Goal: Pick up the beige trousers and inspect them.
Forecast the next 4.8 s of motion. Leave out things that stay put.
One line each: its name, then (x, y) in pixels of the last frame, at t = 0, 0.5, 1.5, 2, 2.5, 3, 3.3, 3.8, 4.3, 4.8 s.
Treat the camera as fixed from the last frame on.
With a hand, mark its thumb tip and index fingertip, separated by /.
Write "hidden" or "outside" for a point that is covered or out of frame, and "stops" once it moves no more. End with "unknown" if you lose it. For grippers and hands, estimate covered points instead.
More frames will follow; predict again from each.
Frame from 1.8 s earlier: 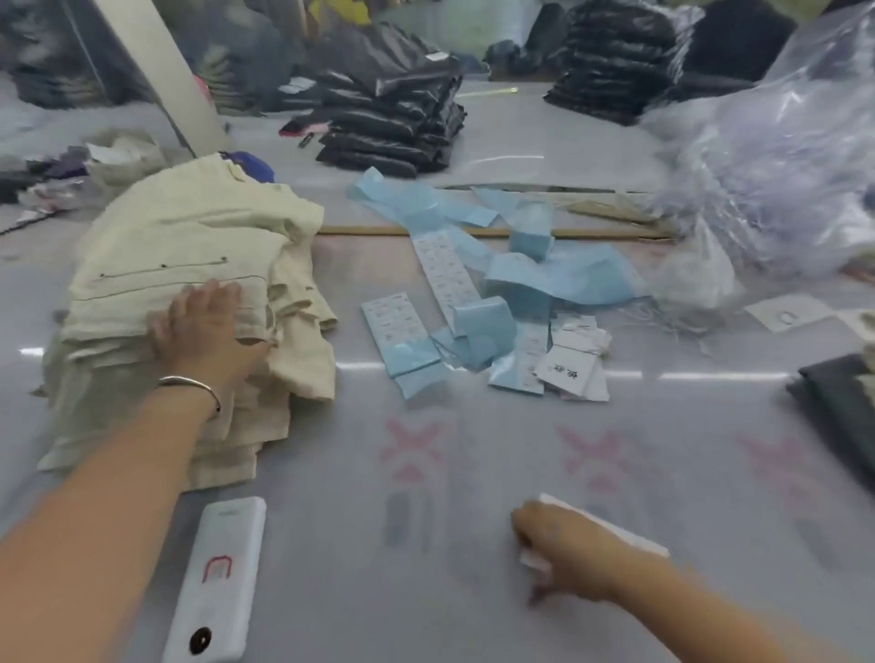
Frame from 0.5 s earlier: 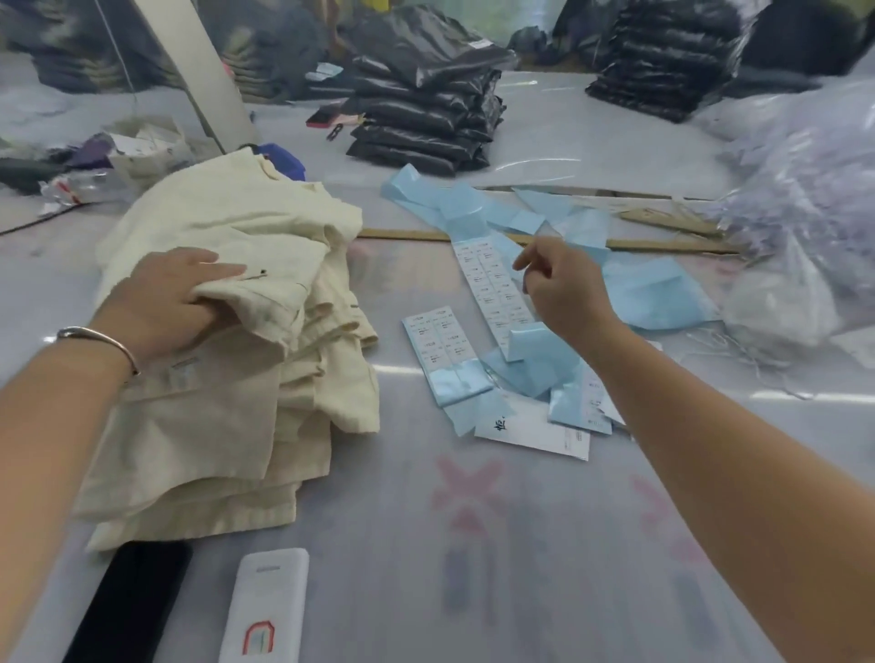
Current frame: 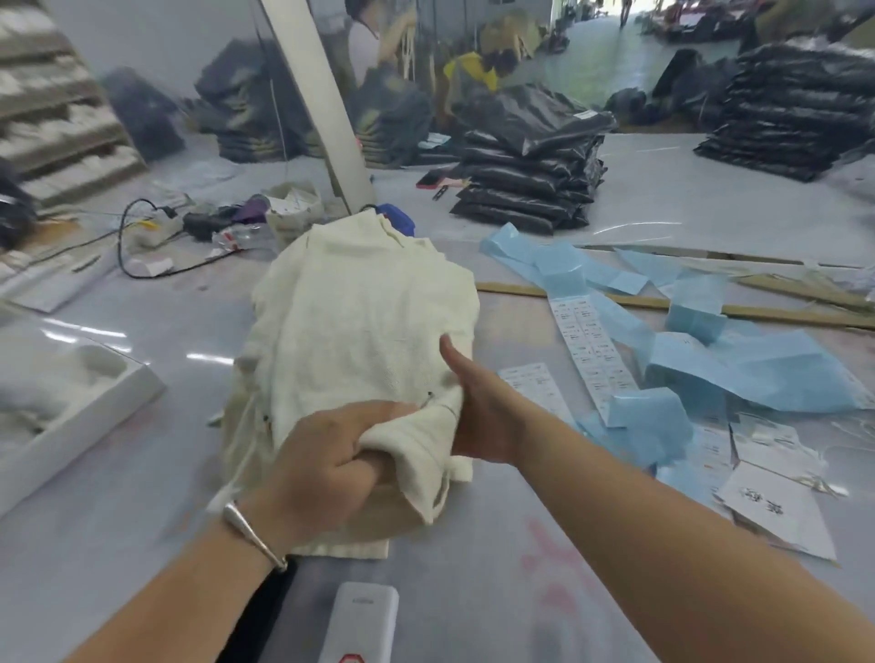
beige trousers: (369, 328) (387, 382) outside hidden hidden hidden hidden hidden outside outside
left hand: (391, 448)/(439, 415) (305, 361)/(296, 386) unknown
right hand: (432, 343)/(402, 388) (504, 348)/(444, 375) outside unknown

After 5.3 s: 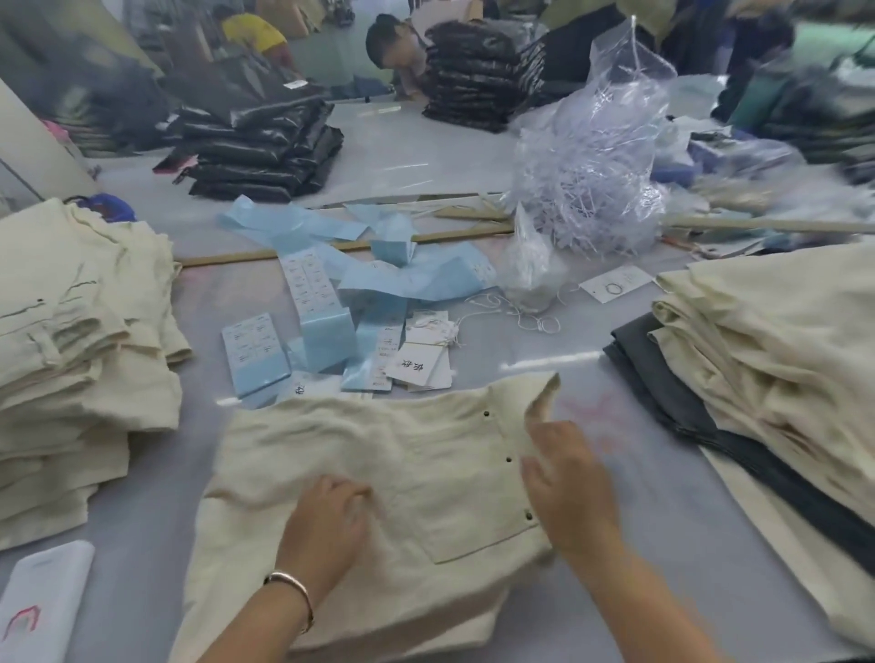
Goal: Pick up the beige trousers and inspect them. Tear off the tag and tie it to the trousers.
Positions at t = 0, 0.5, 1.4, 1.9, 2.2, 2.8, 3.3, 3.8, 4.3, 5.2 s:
beige trousers: (383, 513) (366, 516) (358, 506) (353, 496) (354, 501) (345, 512) (353, 513) (352, 515) (399, 468) (399, 468)
blue sticker backing strip: (375, 350) (375, 350) (375, 350) (375, 350) (375, 350) (375, 350) (375, 350) (375, 350) (375, 350) (376, 325)
left hand: (364, 507)/(372, 494) (476, 441)/(485, 441) (535, 456)/(555, 444) (542, 469)/(556, 448) (556, 463)/(555, 459) (558, 458)/(556, 442) (555, 441)/(554, 448) (561, 431)/(570, 427) (433, 398)/(445, 393) (373, 355)/(367, 354)
right hand: (529, 463)/(526, 423) (517, 462)/(518, 427) (574, 453)/(575, 418) (558, 463)/(553, 442) (549, 452)/(563, 460) (565, 450)/(564, 449) (584, 456)/(578, 458) (589, 459)/(581, 452) (547, 380)/(529, 364) (390, 346)/(385, 336)

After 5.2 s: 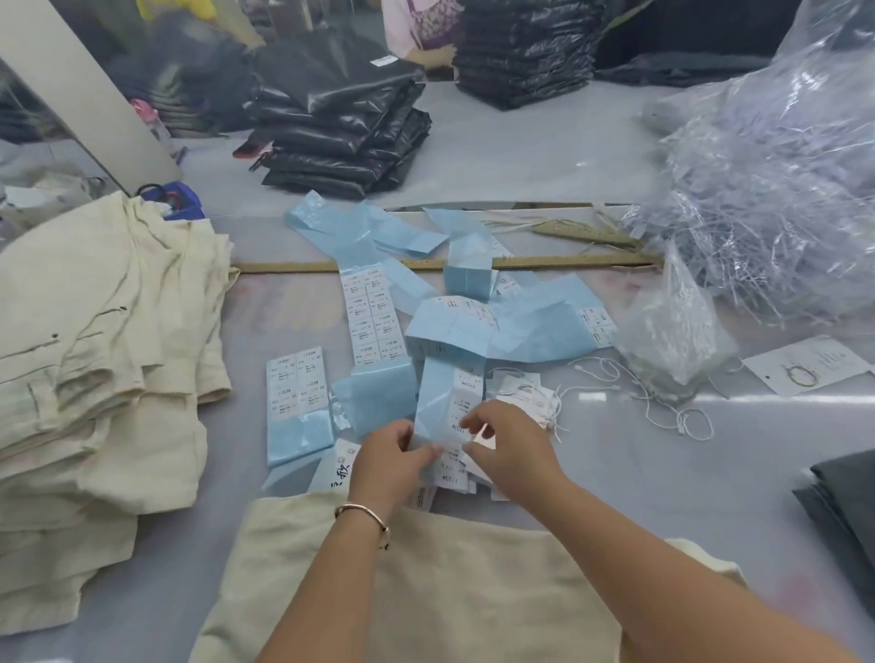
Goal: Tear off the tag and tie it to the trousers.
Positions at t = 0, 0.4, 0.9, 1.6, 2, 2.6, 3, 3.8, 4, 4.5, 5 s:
small white size sticker: (461, 431) (454, 429) (457, 431) (534, 439) (461, 450) (496, 382) (421, 380) (445, 349) (366, 396) (516, 595) (687, 654)
white hang tag with black characters: (505, 461) (505, 461) (505, 461) (505, 461) (505, 461) (506, 445) (515, 446) (541, 562) outside outside outside
left hand: (439, 445)/(432, 445) (431, 447)/(436, 429) (434, 430)/(443, 434) (447, 433)/(454, 428) (436, 457)/(447, 466) (492, 479)/(487, 396) (502, 451)/(430, 391) (497, 485)/(443, 379) (536, 601)/(382, 430) outside/(540, 568) outside
right hand: (464, 439)/(459, 423) (444, 437)/(448, 416) (449, 441)/(450, 433) (580, 461)/(552, 431) (549, 463)/(540, 441) (499, 483)/(507, 470) (548, 459)/(548, 463) (515, 533)/(533, 533) (591, 602)/(578, 618) outside outside

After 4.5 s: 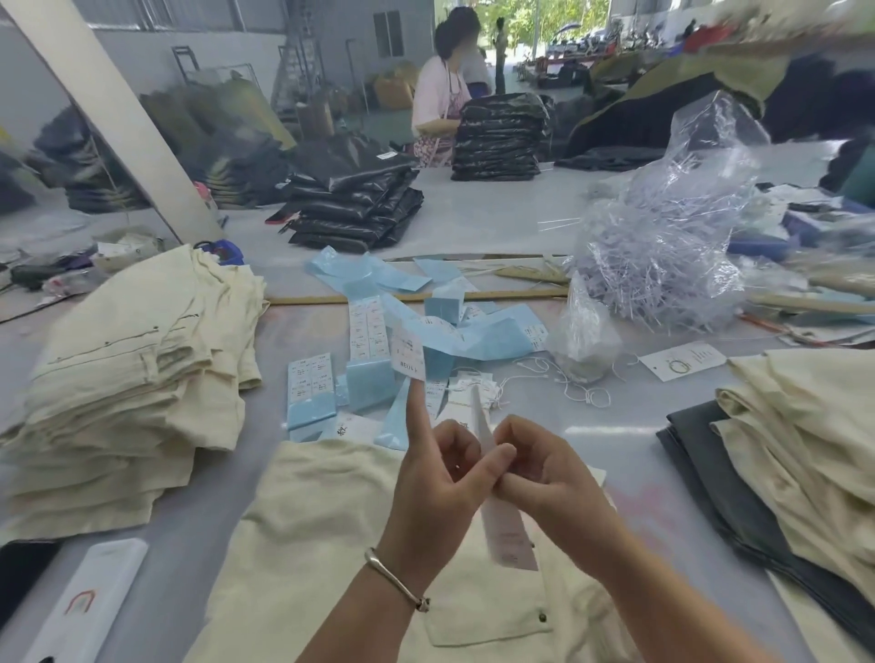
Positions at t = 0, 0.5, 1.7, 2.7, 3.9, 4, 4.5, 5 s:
small white size sticker: (407, 354) (450, 345) (549, 452) (572, 447) (520, 489) (503, 482) (452, 460) (477, 425)
white hang tag with black characters: (500, 492) (550, 512) (562, 474) (580, 443) (524, 487) (502, 475) (447, 443) (473, 399)
thin white tag string: hidden hidden hidden hidden hidden hidden (492, 369) (505, 345)
left hand: (512, 452)/(422, 358) (539, 450)/(472, 364) (577, 462)/(527, 431) (585, 482)/(580, 455) (523, 471)/(523, 466) (506, 453)/(504, 464) (445, 443)/(447, 443) (465, 408)/(475, 402)
right hand: (486, 477)/(504, 471) (539, 485)/(555, 464) (552, 515)/(524, 416) (583, 430)/(563, 386) (548, 458)/(541, 450) (547, 444)/(541, 438) (482, 381)/(487, 380) (517, 329)/(523, 327)

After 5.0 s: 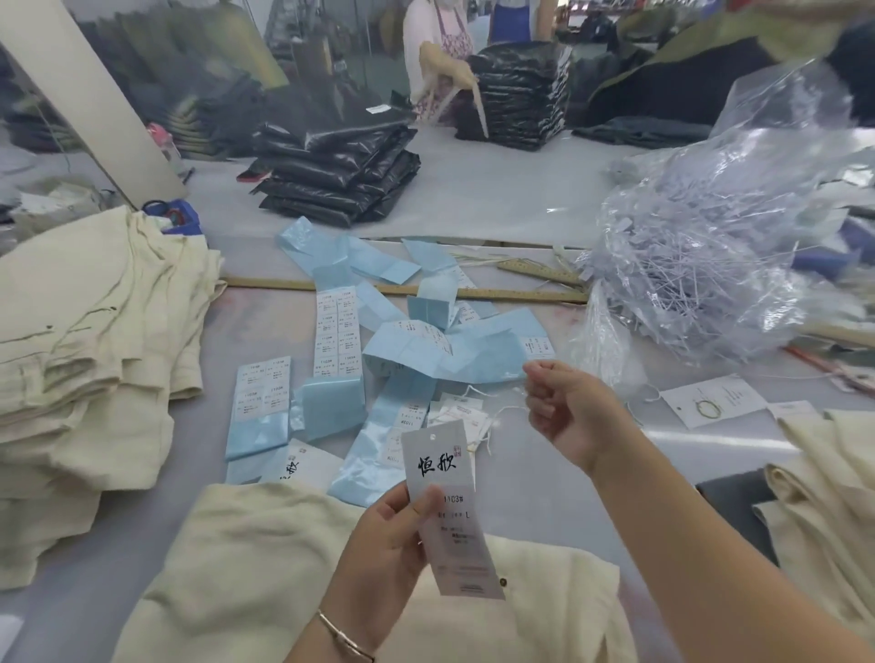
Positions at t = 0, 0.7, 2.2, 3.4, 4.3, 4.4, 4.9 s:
small white size sticker: (457, 521) (515, 646) outside hidden hidden hidden hidden
white hang tag with black characters: (451, 510) (514, 661) outside outside outside outside outside
thin white tag string: (503, 392) (553, 606) outside outside outside outside outside
left hand: (442, 495)/(457, 480) (502, 613)/(542, 588) outside outside outside outside outside
right hand: (521, 371)/(529, 372) (537, 582)/(552, 599) outside outside outside outside (866, 643)/(863, 647)

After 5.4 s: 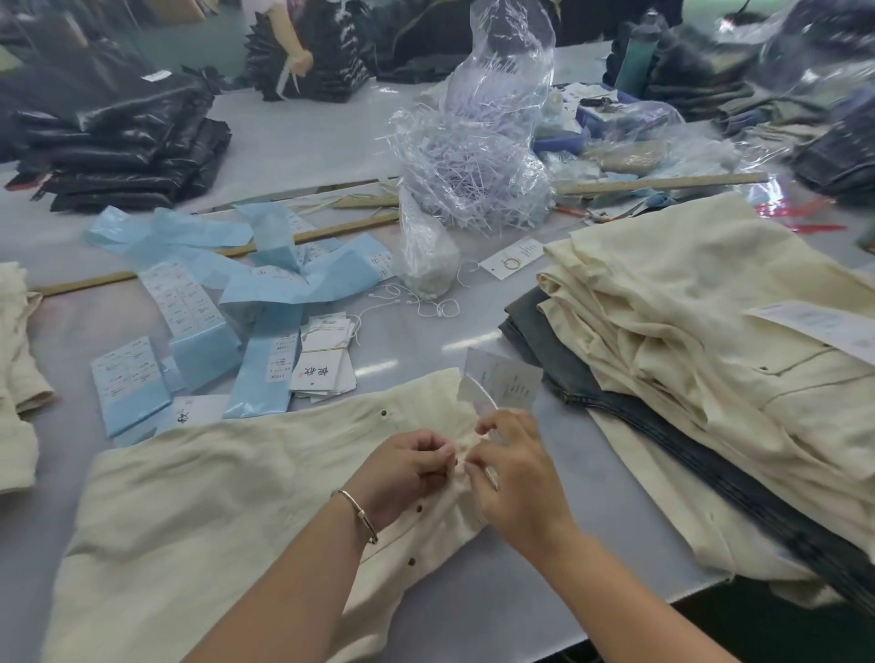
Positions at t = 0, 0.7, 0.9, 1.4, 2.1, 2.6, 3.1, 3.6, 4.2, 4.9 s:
beige trousers: (267, 519) (266, 517) (267, 521) (291, 529) stops
white hang tag with black characters: (499, 381) (513, 404) (514, 403) (541, 392) (528, 468) (543, 469) (547, 449) (524, 459) (551, 453) (547, 470)
thin white tag string: (484, 403) (493, 454) (494, 452) (479, 432) (472, 445) (462, 447) (465, 453) (499, 453) (506, 457) (508, 422)
left hand: (455, 451)/(457, 457) (466, 469)/(461, 467) (462, 467)/(455, 470) (445, 417)/(448, 422) (453, 407)/(455, 414) (439, 405)/(439, 415) (434, 407)/(435, 417) (491, 436)/(492, 442) (507, 449)/(508, 457) (527, 433)/(523, 444)
right hand: (475, 463)/(476, 470) (474, 473)/(467, 469) (469, 471)/(464, 467) (508, 438)/(484, 392) (498, 442)/(497, 437) (503, 442)/(510, 449) (516, 369)/(508, 373) (518, 481)/(507, 462) (505, 477)/(507, 472) (527, 435)/(534, 438)

